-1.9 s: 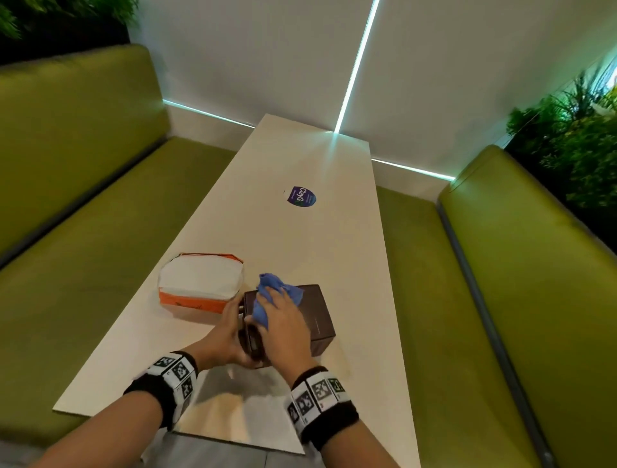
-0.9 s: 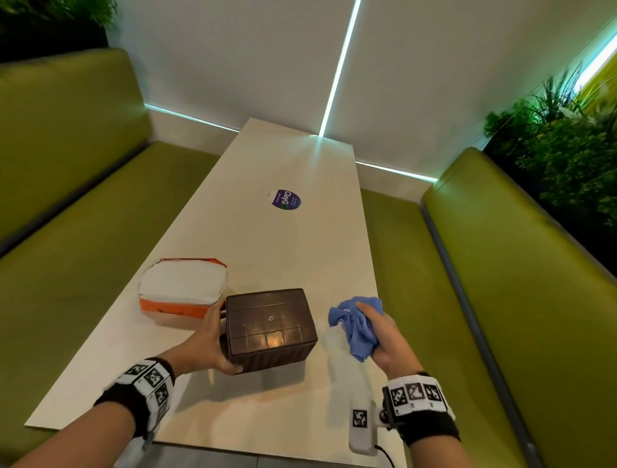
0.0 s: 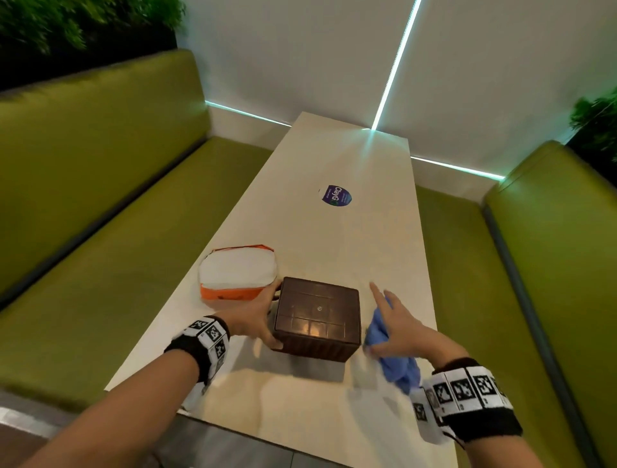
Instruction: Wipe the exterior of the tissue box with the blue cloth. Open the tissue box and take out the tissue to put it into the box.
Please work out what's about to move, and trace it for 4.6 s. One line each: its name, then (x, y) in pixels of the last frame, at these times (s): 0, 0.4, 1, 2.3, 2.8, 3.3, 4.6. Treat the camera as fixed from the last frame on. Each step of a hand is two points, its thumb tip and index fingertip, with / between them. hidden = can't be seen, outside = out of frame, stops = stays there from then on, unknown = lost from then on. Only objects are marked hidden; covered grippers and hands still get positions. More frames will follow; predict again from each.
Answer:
blue cloth: (393, 359) (382, 338) stops
brown woven tissue box: (317, 333) (311, 334) (309, 331) (312, 325) (303, 318) stops
brown tissue box lid: (318, 311) (310, 309) (312, 307) (304, 406) (302, 408) (296, 415) (296, 415)
stack of white tissues: (237, 267) (237, 267) (237, 267) (237, 267) (237, 267) (240, 265) (227, 286)
left hand: (283, 346)/(285, 280) (280, 350)/(286, 280) (281, 347)/(290, 281) (275, 347)/(274, 282) (249, 306)/(254, 278) (234, 275)/(241, 276) (212, 300)/(230, 272)
right hand: (365, 350)/(371, 281) (329, 353)/(321, 277) (325, 354)/(318, 280) (324, 374)/(319, 366) (325, 366)/(324, 367) (249, 280)/(242, 270) (230, 302)/(241, 279)

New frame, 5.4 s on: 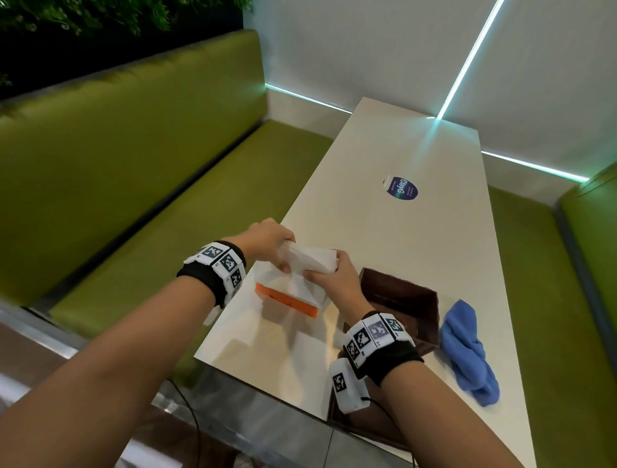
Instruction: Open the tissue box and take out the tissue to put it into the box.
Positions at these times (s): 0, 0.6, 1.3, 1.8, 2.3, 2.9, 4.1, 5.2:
stack of white tissues: (308, 261) (321, 226) (405, 305) (405, 310) (380, 305) (392, 310) stops
stack of white tissues: hidden (296, 276) (296, 276) (296, 276) (296, 276) (312, 278) (299, 286) (316, 247)
left hand: (292, 273)/(292, 249) (306, 207)/(297, 191) (382, 288)/(382, 281) (384, 303)/(380, 296) (353, 272)/(366, 272) (295, 289)/(298, 287) (284, 298)/(289, 287) (292, 247)/(302, 218)
right hand: (307, 272)/(325, 253) (338, 223)/(338, 221) (419, 303)/(424, 296) (409, 308)/(416, 294) (391, 286)/(390, 278) (302, 293)/(300, 290) (295, 302)/(302, 281) (322, 253)/(332, 242)

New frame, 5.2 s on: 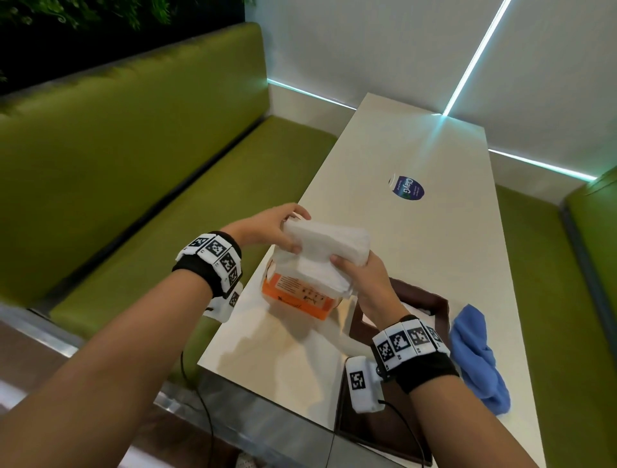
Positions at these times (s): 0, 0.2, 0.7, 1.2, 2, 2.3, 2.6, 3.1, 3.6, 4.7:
stack of white tissues: (323, 252) (326, 245) (352, 235) (399, 252) (414, 261) (411, 261) (411, 262) (396, 258) (411, 286) (429, 274)
left hand: (298, 251)/(308, 221) (305, 241)/(309, 204) (330, 209)/(325, 190) (373, 225)/(342, 201) (374, 224)/(375, 233) (378, 227)/(348, 216) (379, 221)/(356, 217) (398, 250)/(370, 226) (416, 249)/(372, 226) (390, 223)/(360, 219)
right hand: (329, 258)/(339, 246) (336, 251)/(343, 238) (377, 231)/(371, 223) (416, 250)/(417, 235) (441, 255)/(439, 243) (439, 258)/(437, 244) (435, 258)/(428, 246) (438, 248)/(424, 254) (416, 258)/(415, 250) (444, 269)/(439, 257)

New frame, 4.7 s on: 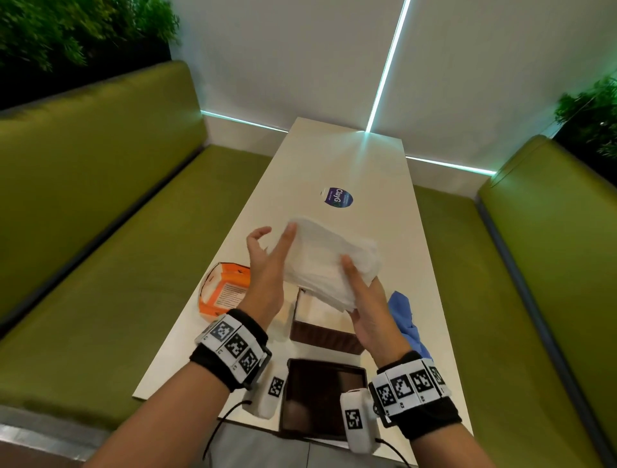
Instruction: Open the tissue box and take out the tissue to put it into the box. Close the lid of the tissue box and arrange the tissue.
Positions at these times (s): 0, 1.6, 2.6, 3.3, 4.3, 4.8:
stack of white tissues: (328, 262) (336, 299) (334, 302) stops
left hand: (295, 225)/(273, 226) (318, 310)/(315, 293) (305, 305)/(312, 298) (293, 306)/(305, 292) (304, 306)/(311, 289) (283, 456)/(285, 422)

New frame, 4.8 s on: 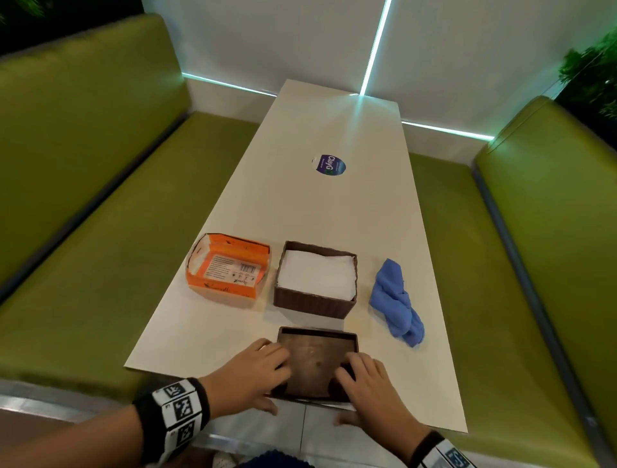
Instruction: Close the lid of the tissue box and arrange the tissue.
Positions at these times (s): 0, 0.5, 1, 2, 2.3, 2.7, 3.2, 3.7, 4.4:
brown woven tissue box: (316, 282) (316, 282) (316, 282) (323, 289) (322, 288) (324, 288) (325, 289) (324, 293) (342, 288)
brown tissue box lid: (315, 364) (321, 306) (317, 265) (323, 268) (321, 268) (322, 269) (323, 269) (322, 277) (338, 285)
left hand: (276, 417)/(278, 386) (290, 281)/(291, 272) (295, 244)/(288, 227) (307, 251)/(288, 234) (307, 250)/(286, 235) (305, 248)/(290, 237) (301, 248)/(290, 235) (296, 248)/(291, 240) (314, 251)/(312, 239)
right hand: (333, 447)/(341, 394) (361, 303)/(364, 290) (352, 258)/(355, 244) (334, 261)/(365, 243) (330, 261)/(360, 247) (336, 255)/(352, 252) (353, 251)/(354, 243) (353, 257)/(350, 253) (373, 254)/(364, 260)

